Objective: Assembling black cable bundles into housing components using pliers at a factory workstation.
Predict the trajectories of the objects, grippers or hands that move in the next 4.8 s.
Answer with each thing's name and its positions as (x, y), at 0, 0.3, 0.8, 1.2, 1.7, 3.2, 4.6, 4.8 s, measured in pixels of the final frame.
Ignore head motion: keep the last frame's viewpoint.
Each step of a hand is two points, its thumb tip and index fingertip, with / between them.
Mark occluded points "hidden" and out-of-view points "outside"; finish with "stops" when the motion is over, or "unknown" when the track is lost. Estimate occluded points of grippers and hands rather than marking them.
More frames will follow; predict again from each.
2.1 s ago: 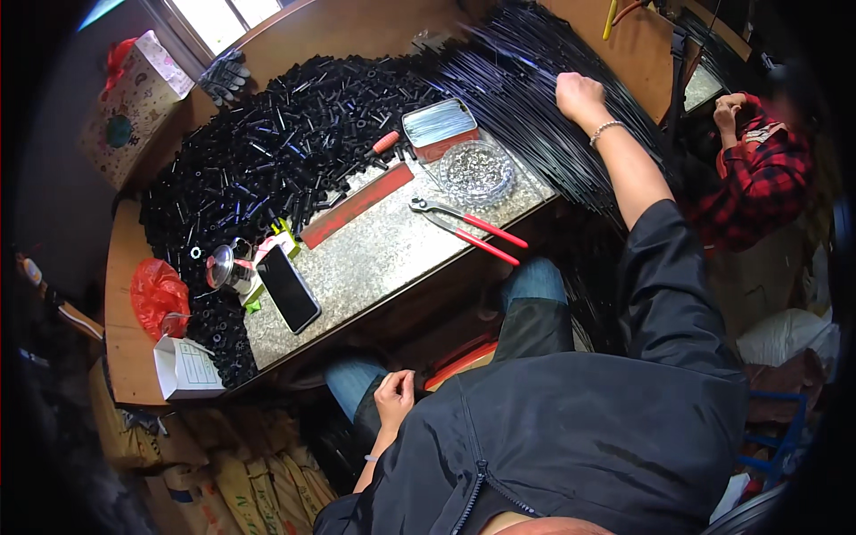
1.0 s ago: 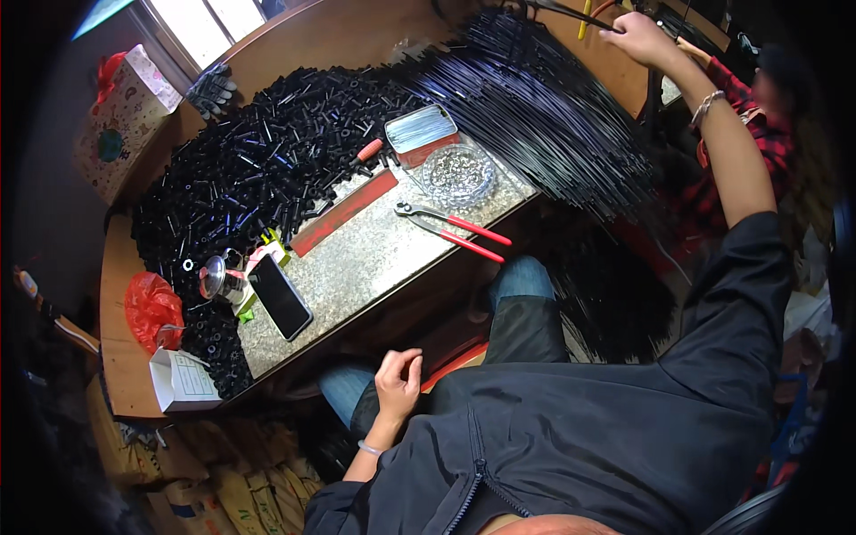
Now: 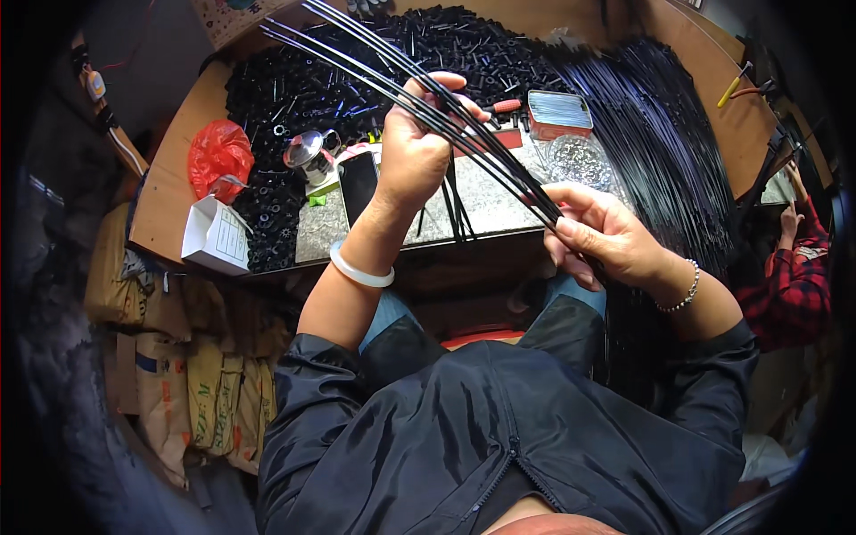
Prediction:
bundle of thin black ribs: (448, 118) (479, 138) (442, 160) (453, 184) (450, 188) (445, 141) (481, 242) (482, 238)
left hand: (467, 108)/(464, 82) (501, 146)/(507, 118) (470, 151)/(472, 133) (494, 145)/(485, 96) (462, 150)/(473, 127) (471, 122)/(483, 102) (485, 260)/(518, 239) (482, 254)/(521, 238)
right hand: (557, 225)/(526, 201) (540, 186)/(539, 175) (674, 29)/(649, 44) (603, 166)/(582, 175) (613, 178)/(621, 174) (582, 244)/(572, 175) (538, 213)/(542, 207) (559, 117)/(563, 111)

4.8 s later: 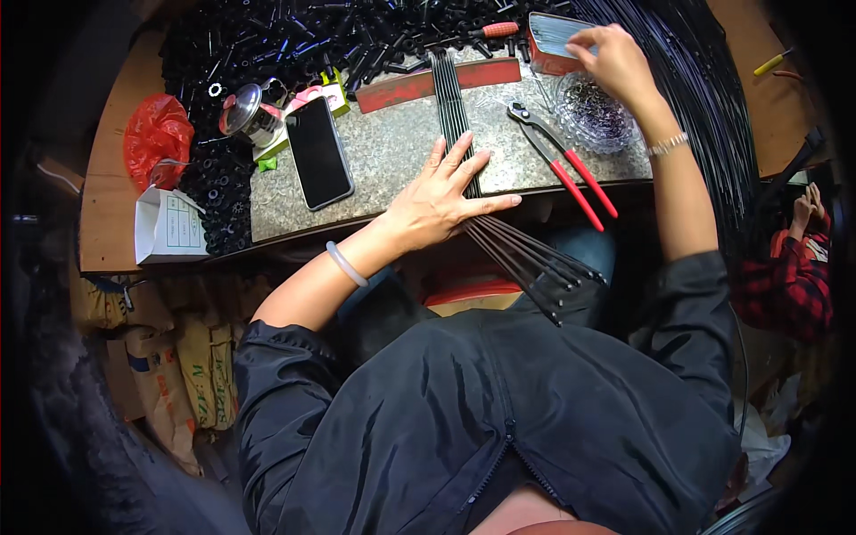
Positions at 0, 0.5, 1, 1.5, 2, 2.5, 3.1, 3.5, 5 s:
short silver wire: hidden hidden (461, 64) (462, 63) (460, 64) (451, 64) (440, 64) (440, 63) hidden
right hand: (570, 48)/(574, 41) (562, 34)/(564, 29) (474, 60)/(476, 57) (473, 57)/(475, 56) (471, 59)/(473, 58) (463, 59)/(465, 57) (455, 62)/(453, 60) (453, 61)/(455, 60) (537, 21)/(539, 18)

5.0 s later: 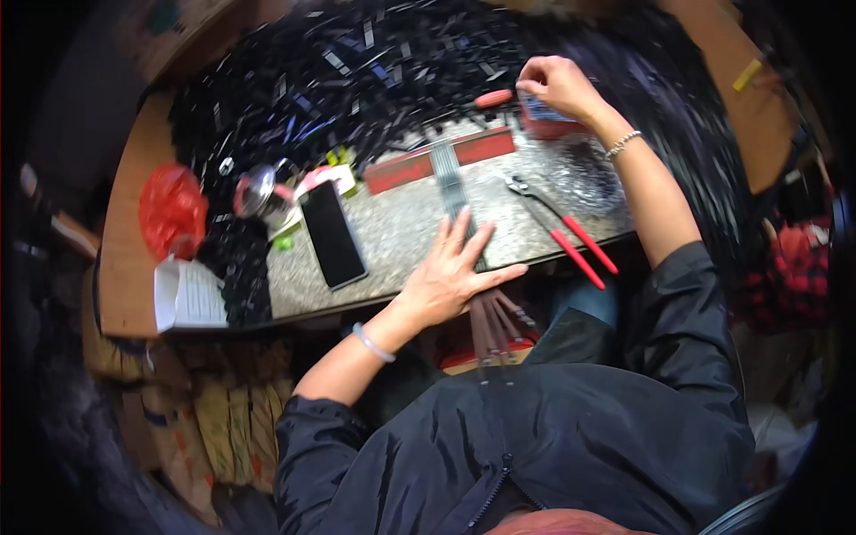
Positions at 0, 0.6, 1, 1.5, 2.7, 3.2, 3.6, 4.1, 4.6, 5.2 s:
bundle of thin black ribs: (471, 258) (443, 250) (469, 258) (467, 257) (471, 257) (470, 259) (470, 260) (470, 259) (470, 261) (473, 267)
short silver wire: hidden hidden (445, 131) (444, 135) (439, 137) (435, 143) hidden hidden hidden (444, 153)
left hand: (480, 286)/(525, 267) (466, 293)/(495, 266) (480, 286)/(521, 263) stops
right hand: (520, 86)/(521, 81) (518, 82)/(513, 79) (460, 127)/(461, 123) (453, 131)/(456, 129) (446, 132)/(449, 130) (446, 135)/(448, 132) (446, 135)/(446, 133) (442, 135)/(436, 133) (523, 88)/(524, 80) (563, 67)/(563, 63)

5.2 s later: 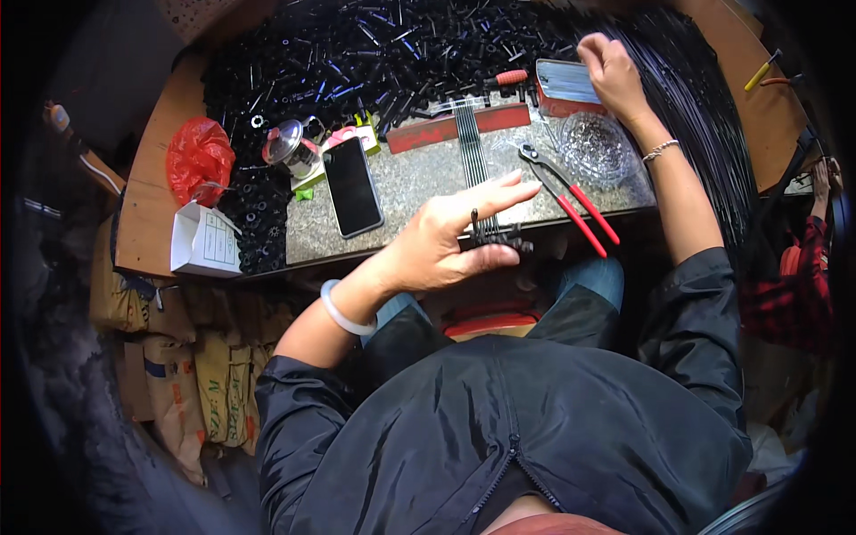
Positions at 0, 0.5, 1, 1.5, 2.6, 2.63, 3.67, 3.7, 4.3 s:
bundle of thin black ribs: (480, 207) (479, 232) (483, 229) (485, 230) (481, 230) (480, 230) (489, 237) (493, 233) (417, 286)
short silver wire: (461, 104) (453, 127) (460, 131) (464, 130) (460, 131) (459, 130) (446, 127) (443, 123) hidden
short silver wire: (583, 56) (545, 269) (555, 249) (542, 251) (505, 267) (504, 267) (510, 269) (527, 276) hidden
left hand: (511, 262)/(530, 195) (515, 261)/(532, 232) (510, 255)/(518, 236) (512, 256)/(524, 236) (520, 273)/(519, 240) (519, 270)/(517, 239) (471, 221)/(489, 163) (477, 222)/(490, 163) (333, 301)/(341, 302)
right hand: (579, 52)/(580, 49) (564, 271)/(559, 254) (578, 258)/(577, 244) (568, 256)/(565, 245) (541, 271)/(537, 254) (543, 269)/(539, 255) (478, 264)/(491, 259) (490, 256)/(505, 260) (536, 444)/(540, 383)

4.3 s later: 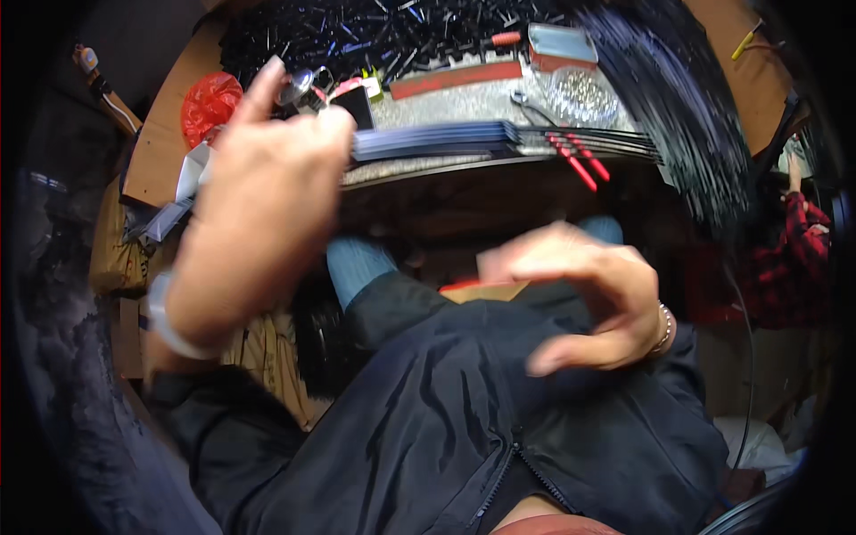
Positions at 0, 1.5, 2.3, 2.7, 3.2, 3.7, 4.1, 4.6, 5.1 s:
bundle of thin black ribs: (401, 140) (498, 305) (511, 287) (513, 294) (520, 288) (523, 296) (520, 306) (503, 314) (500, 318)
short silver wire: hidden (507, 183) (509, 182) (508, 181) (494, 174) (479, 185) (494, 193) (500, 194) (494, 199)
short silver wire: hidden (523, 192) (523, 190) (523, 188) (507, 184) (495, 194) (510, 202) (512, 202) (506, 206)
black plastic tube cap: hidden hidden (383, 28) hidden hidden hidden hidden (440, 190) (459, 184)
black plastic flanged sleeve: hidden hidden hidden hidden (451, 47) (398, 115) (398, 187) (410, 196) (421, 186)
left hand: (322, 147)/(329, 153) (445, 122)/(467, 95) (387, 34)/(380, 33) (409, 15)/(414, 21) (432, 40)/(418, 43) (419, 108)/(429, 110) (417, 174)/(434, 172) (442, 189)/(467, 178) (450, 178)/(470, 180)
right hand: (528, 315)/(522, 210) (500, 212)/(483, 231) (505, 207)/(486, 232) (500, 209)/(485, 229) (496, 202)/(478, 228) (488, 214)/(473, 240) (493, 218)/(481, 237) (500, 230)/(496, 231) (497, 235)/(489, 239)

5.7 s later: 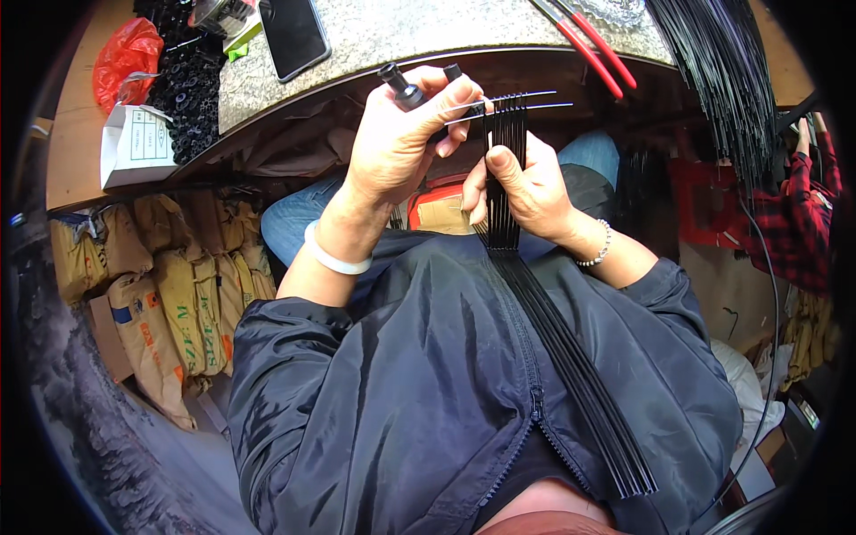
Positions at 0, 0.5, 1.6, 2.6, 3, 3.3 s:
short silver wire: (500, 98) (493, 95) (498, 95) (483, 89) (466, 93) (460, 92)
short silver wire: (510, 110) (505, 105) (502, 104) (490, 97) (480, 94) (479, 95)
black plastic flanged sleeve: (403, 87) (401, 86) (392, 117) (394, 96) (362, 72) (399, 36)
left hand: (466, 85)/(472, 96) (467, 84)/(481, 87) (465, 119)/(467, 88) (451, 110)/(458, 97) (399, 68)/(414, 51) (388, 19)/(424, 17)
right hand: (500, 147)/(473, 145) (490, 141)/(466, 139) (498, 138)/(459, 141) (507, 116)/(450, 170) (489, 112)/(470, 179) (486, 113)/(465, 177)

